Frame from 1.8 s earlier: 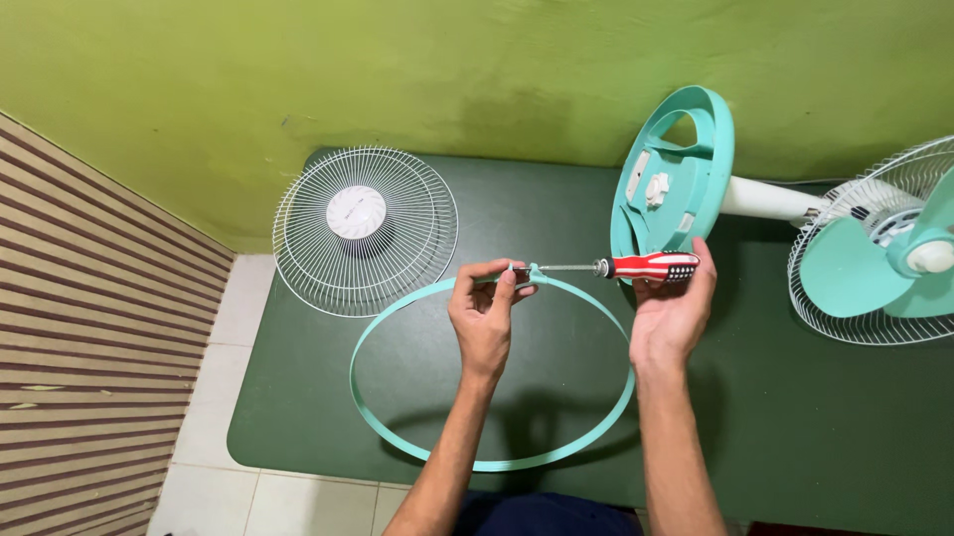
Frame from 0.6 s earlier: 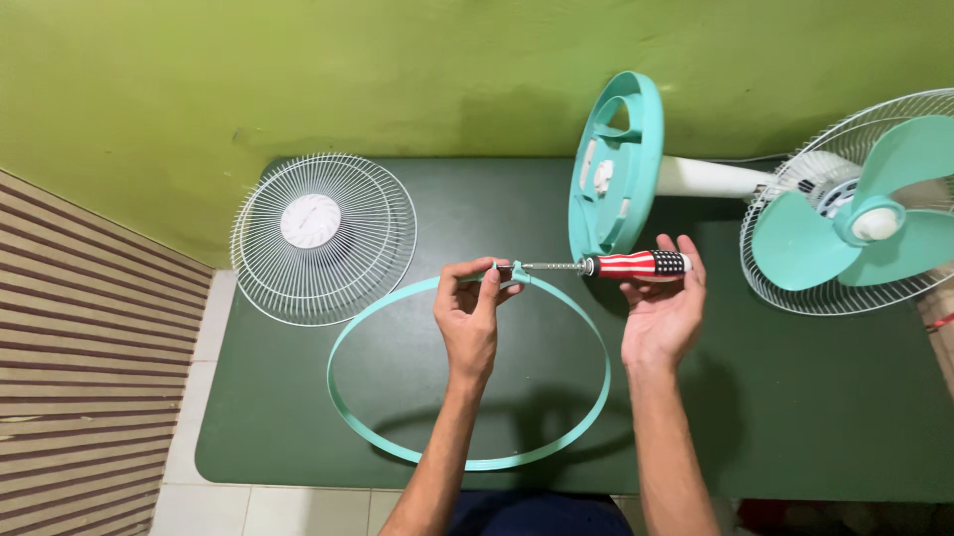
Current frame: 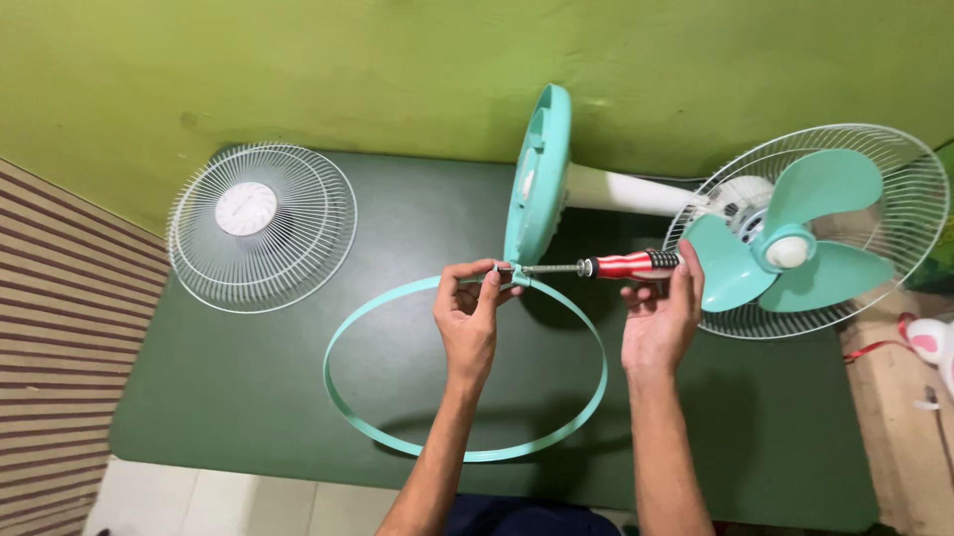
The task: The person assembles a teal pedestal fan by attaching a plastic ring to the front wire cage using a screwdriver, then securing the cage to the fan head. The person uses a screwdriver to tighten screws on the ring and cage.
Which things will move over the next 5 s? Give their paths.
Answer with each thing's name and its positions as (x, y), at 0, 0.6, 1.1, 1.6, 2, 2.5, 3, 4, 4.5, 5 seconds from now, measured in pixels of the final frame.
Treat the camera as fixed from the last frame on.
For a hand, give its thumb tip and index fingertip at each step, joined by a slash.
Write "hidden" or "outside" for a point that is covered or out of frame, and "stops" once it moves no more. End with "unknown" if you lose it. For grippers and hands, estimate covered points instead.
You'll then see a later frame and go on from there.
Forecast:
teal plastic ring: (465, 368) (529, 371) (535, 369) (526, 368) (525, 367) (524, 366) (523, 365) (520, 371) (520, 378) (481, 381)
flag-patterned screwdriver: (608, 266) (665, 267) (664, 268) (655, 271) (654, 267) (653, 268) (650, 266) (647, 270) (643, 273) (592, 261)
left hand: (495, 276)/(492, 266) (568, 276)/(488, 237) (564, 275)/(542, 249) (553, 272)/(551, 259) (550, 268)/(550, 257) (548, 267)/(547, 256) (548, 264)/(545, 256) (543, 265)/(541, 255) (539, 272)/(538, 261) (488, 275)/(484, 263)
right hand: (686, 269)/(685, 242) (747, 264)/(740, 239) (735, 273)/(730, 248) (738, 277)/(727, 253) (733, 273)/(727, 243) (728, 275)/(723, 248) (733, 275)/(723, 251) (728, 272)/(724, 253) (717, 283)/(714, 251) (677, 273)/(659, 243)

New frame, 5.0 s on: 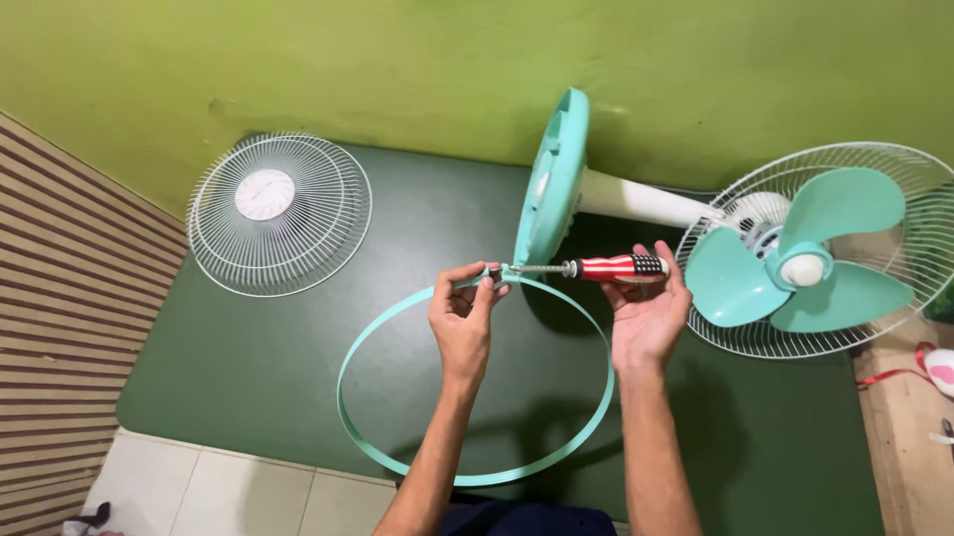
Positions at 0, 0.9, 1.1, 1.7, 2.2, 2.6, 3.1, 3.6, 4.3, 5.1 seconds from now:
teal plastic ring: (475, 381) (260, 377) (257, 372) (259, 353) (263, 352) (264, 351) (261, 350) (262, 350) (257, 343) (253, 346)
flag-patterned screwdriver: (593, 270) (408, 281) (401, 278) (400, 262) (397, 263) (392, 257) (391, 262) (398, 261) (390, 253) (379, 250)
left hand: (488, 278)/(485, 265) (277, 270)/(290, 254) (276, 268)/(288, 255) (279, 251)/(290, 244) (283, 251)/(292, 243) (281, 249)/(291, 242) (282, 248)/(291, 241) (283, 248)/(292, 241) (274, 241)/(283, 234) (267, 241)/(277, 233)
right hand: (678, 285)/(662, 255) (465, 284)/(473, 263) (454, 286)/(467, 261) (447, 277)/(465, 248) (452, 271)/(466, 245) (444, 268)/(459, 239) (449, 257)/(457, 239) (453, 274)/(466, 247) (445, 269)/(456, 241) (437, 260)/(444, 233)

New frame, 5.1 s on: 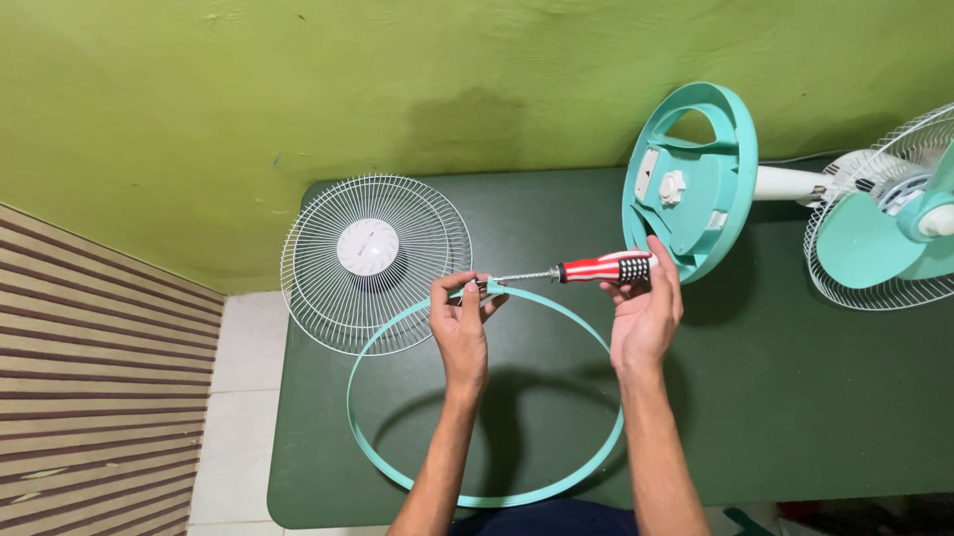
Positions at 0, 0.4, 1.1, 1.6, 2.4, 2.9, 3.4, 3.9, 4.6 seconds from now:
teal plastic ring: (486, 396) (485, 397) (485, 399) (486, 400) (499, 413) (507, 419) (512, 423) (510, 422) (515, 412)
flag-patterned screwdriver: (577, 271) (578, 271) (578, 275) (581, 274) (596, 286) (606, 290) (611, 294) (608, 288) (617, 286)
left hand: (470, 283)/(473, 273) (471, 283)/(474, 274) (473, 287)/(475, 277) (476, 285)/(479, 276) (491, 296)/(493, 286) (503, 303)/(488, 278) (506, 307)/(506, 296) (507, 305)/(507, 295) (516, 293)/(519, 284)
right hand: (659, 270)/(651, 241) (659, 263)/(660, 235) (657, 258)/(651, 239) (657, 262)/(662, 235) (672, 285)/(680, 256) (680, 293)/(676, 262) (697, 285)/(678, 256) (689, 273)/(682, 255) (694, 292)/(692, 258)

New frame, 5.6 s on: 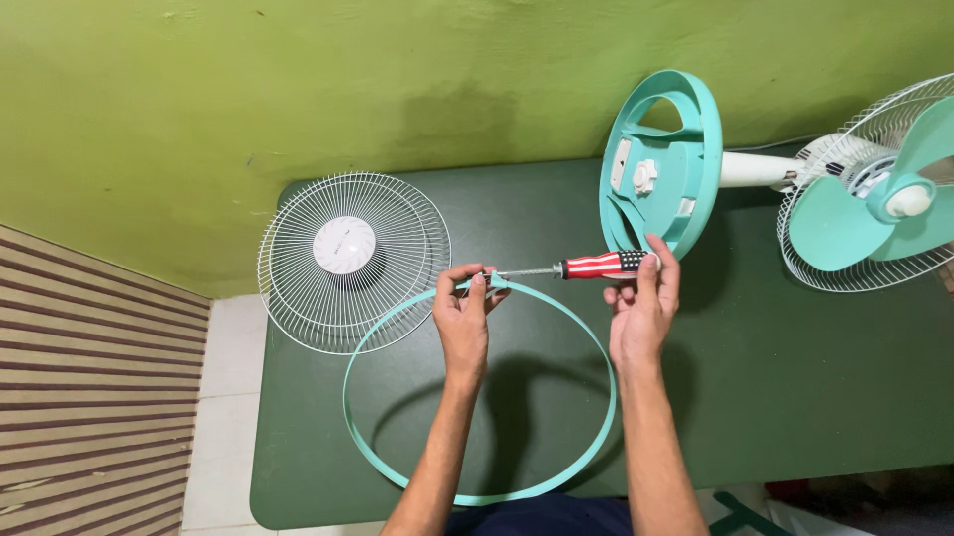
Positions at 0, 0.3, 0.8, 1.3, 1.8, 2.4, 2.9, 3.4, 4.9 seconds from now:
teal plastic ring: (480, 392) (479, 391) (480, 389) (477, 390) (481, 390) (481, 390) (477, 391) (519, 190) (429, 205)
flag-patterned screwdriver: (578, 268) (579, 267) (578, 264) (576, 263) (581, 263) (580, 265) (576, 274) (716, 239) (553, 314)
left hand: (478, 277)/(479, 268) (478, 274)/(480, 267) (476, 273)/(478, 266) (482, 277)/(481, 266) (487, 282)/(483, 264) (489, 283)/(485, 266) (483, 275)/(478, 262) (517, 232)/(501, 225) (430, 327)/(426, 322)
right hand: (655, 259)/(653, 237) (658, 260)/(656, 233) (654, 248)/(654, 225) (652, 255)/(660, 228) (646, 264)/(654, 233) (649, 257)/(657, 233) (635, 261)/(631, 258) (793, 259)/(787, 260) (558, 342)/(572, 318)

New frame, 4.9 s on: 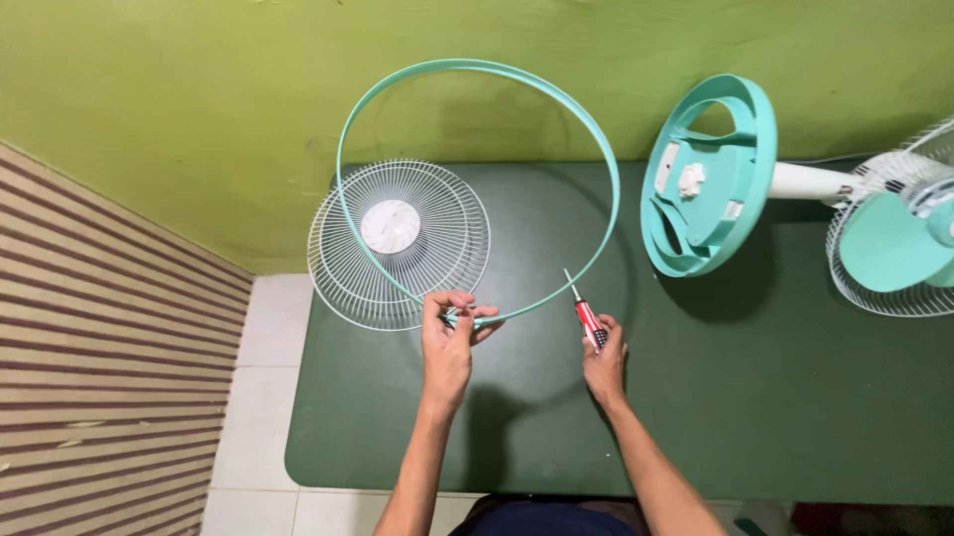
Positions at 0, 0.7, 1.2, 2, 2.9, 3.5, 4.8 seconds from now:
teal plastic ring: (477, 191) (860, 310) outside outside outside outside outside
left hand: (468, 310)/(464, 304) (656, 344)/(662, 340) outside outside (878, 183)/(865, 176) (877, 213)/(865, 207) (827, 294)/(815, 293)
right hand: (587, 341)/(603, 318) (738, 345)/(873, 345) outside outside outside outside outside

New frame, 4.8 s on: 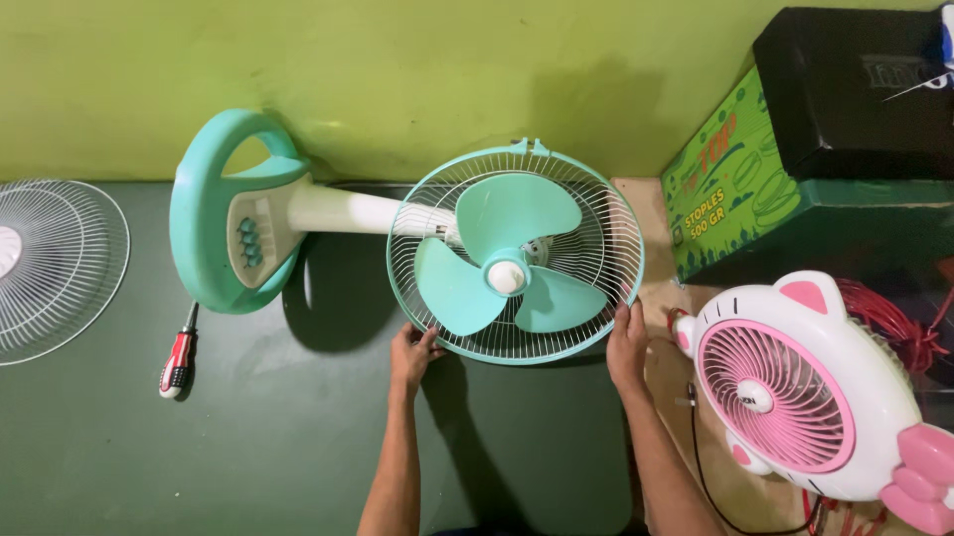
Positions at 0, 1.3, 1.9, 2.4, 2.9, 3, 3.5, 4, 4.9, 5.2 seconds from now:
teal plastic ring: (516, 255) (484, 262) stops
white wire front fan cage: (33, 266) (33, 266) (33, 266) (33, 266) (33, 266) (33, 266) (33, 266) outside (22, 314) (167, 365)
left hand: (436, 331)/(434, 329) (93, 498)/(96, 489) outside outside outside outside outside outside outside outside
right hand: (623, 309)/(623, 295) (208, 401)/(200, 410) outside outside outside/(2, 304) (0, 298)/(5, 299) (10, 299)/(66, 283) outside/(70, 284) (105, 409)/(98, 412) (246, 503)/(241, 485)

